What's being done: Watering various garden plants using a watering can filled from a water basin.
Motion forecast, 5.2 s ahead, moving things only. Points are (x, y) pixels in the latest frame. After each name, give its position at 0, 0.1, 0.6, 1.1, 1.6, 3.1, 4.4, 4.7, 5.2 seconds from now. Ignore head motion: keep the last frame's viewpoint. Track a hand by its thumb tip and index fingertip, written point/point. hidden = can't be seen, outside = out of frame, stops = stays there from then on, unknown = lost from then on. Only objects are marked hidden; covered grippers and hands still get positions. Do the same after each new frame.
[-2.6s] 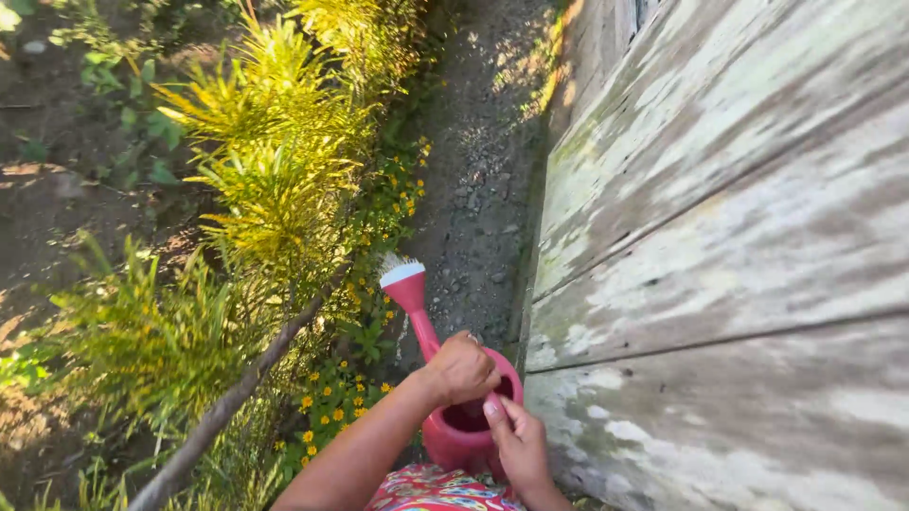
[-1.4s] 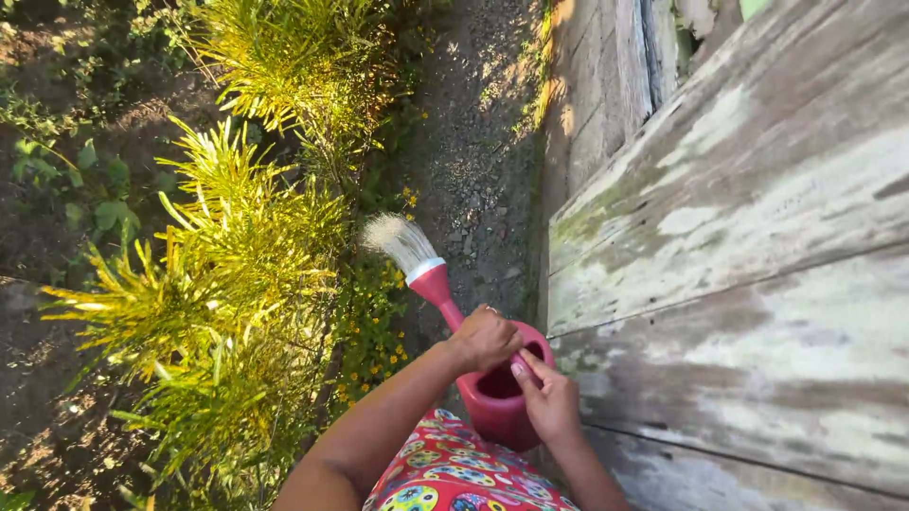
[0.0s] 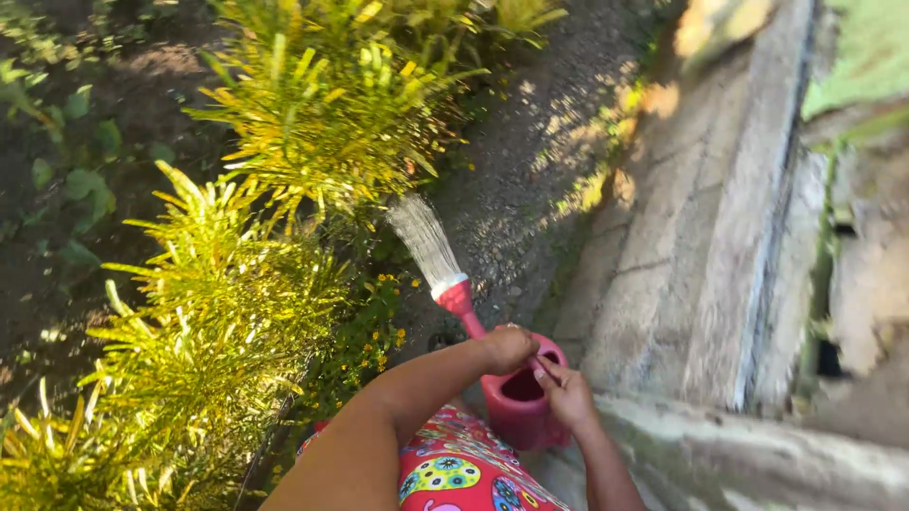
pink watering can: (520, 390) (525, 382) (510, 339) (437, 321) (365, 388) (446, 232) (371, 401) (415, 331) (443, 321)
left hand: (524, 367)/(527, 357) (524, 356)/(526, 349) (500, 344)/(497, 340) (450, 354)/(438, 340) (387, 404)/(368, 394) (450, 225)/(442, 219) (349, 401)/(345, 400) (409, 334)/(400, 329) (449, 324)/(443, 322)
right hand: (537, 372)/(535, 355) (538, 361)/(533, 344) (512, 340)/(501, 331) (449, 344)/(434, 338) (384, 408)/(378, 401) (451, 225)/(443, 224) (357, 413)/(343, 412) (410, 336)/(397, 333) (455, 326)/(437, 325)

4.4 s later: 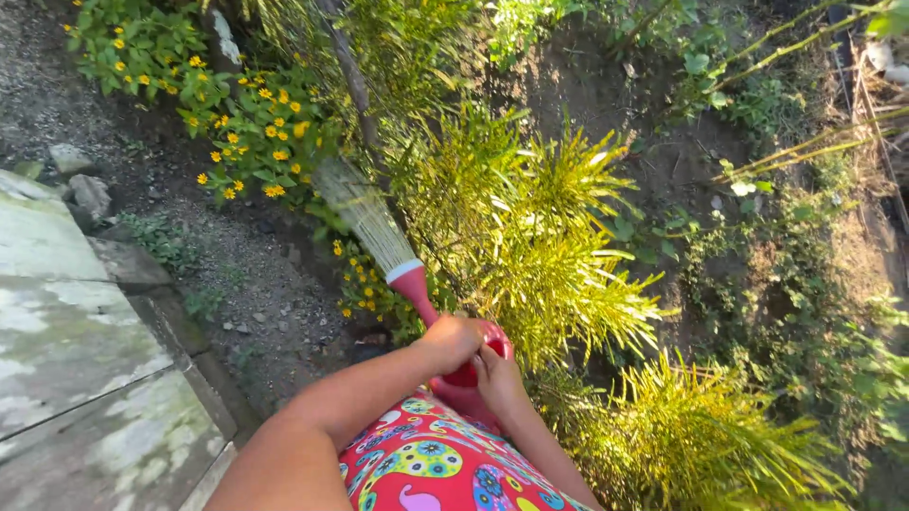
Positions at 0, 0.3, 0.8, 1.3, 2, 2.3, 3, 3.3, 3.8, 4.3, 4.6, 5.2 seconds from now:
pink watering can: (466, 366) (499, 431) (493, 461) (507, 492) (494, 457) (449, 371) (384, 305) (365, 291) (346, 228) (394, 326) (392, 336) (441, 353)
left hand: (470, 346)/(468, 343) (492, 421)/(497, 414) (481, 463)/(481, 457) (499, 492)/(496, 485) (483, 466)/(484, 462) (442, 371)/(441, 364) (397, 282)/(404, 275) (384, 251)/(388, 249) (353, 183)/(350, 176) (401, 297)/(401, 294) (399, 300)/(401, 296) (445, 320)/(444, 314)
right hand: (474, 356)/(474, 343) (508, 429)/(508, 416) (496, 477)/(497, 456) outside/(510, 490) (491, 476)/(490, 456) (446, 379)/(449, 365) (402, 304)/(405, 302) (381, 268)/(386, 253) (354, 198)/(360, 177) (400, 304)/(405, 290) (397, 308)/(401, 289) (454, 341)/(455, 320)

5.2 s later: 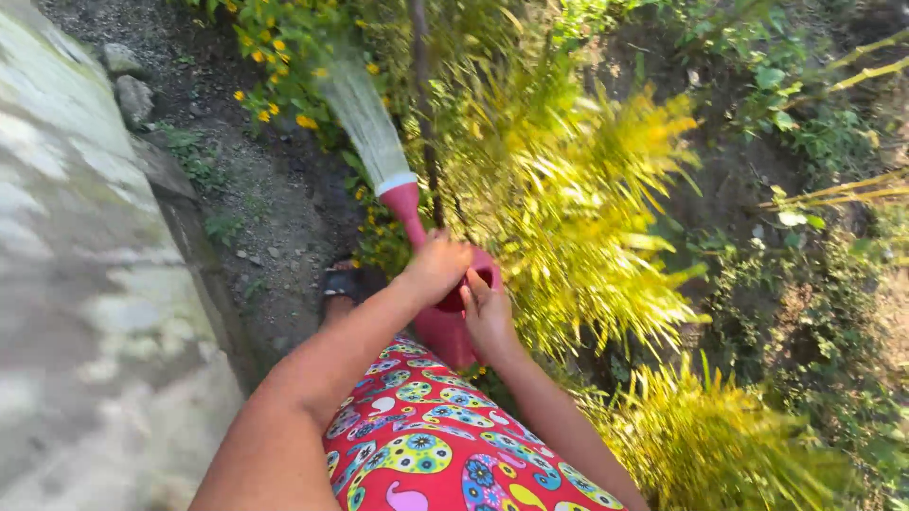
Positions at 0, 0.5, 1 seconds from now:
pink watering can: (450, 301) (535, 479) (516, 478)
left hand: (460, 269)/(460, 263) (531, 462)/(531, 454) (536, 433)/(531, 425)
right hand: (466, 289)/(471, 269) (542, 475)/(538, 457) (548, 472)/(551, 447)

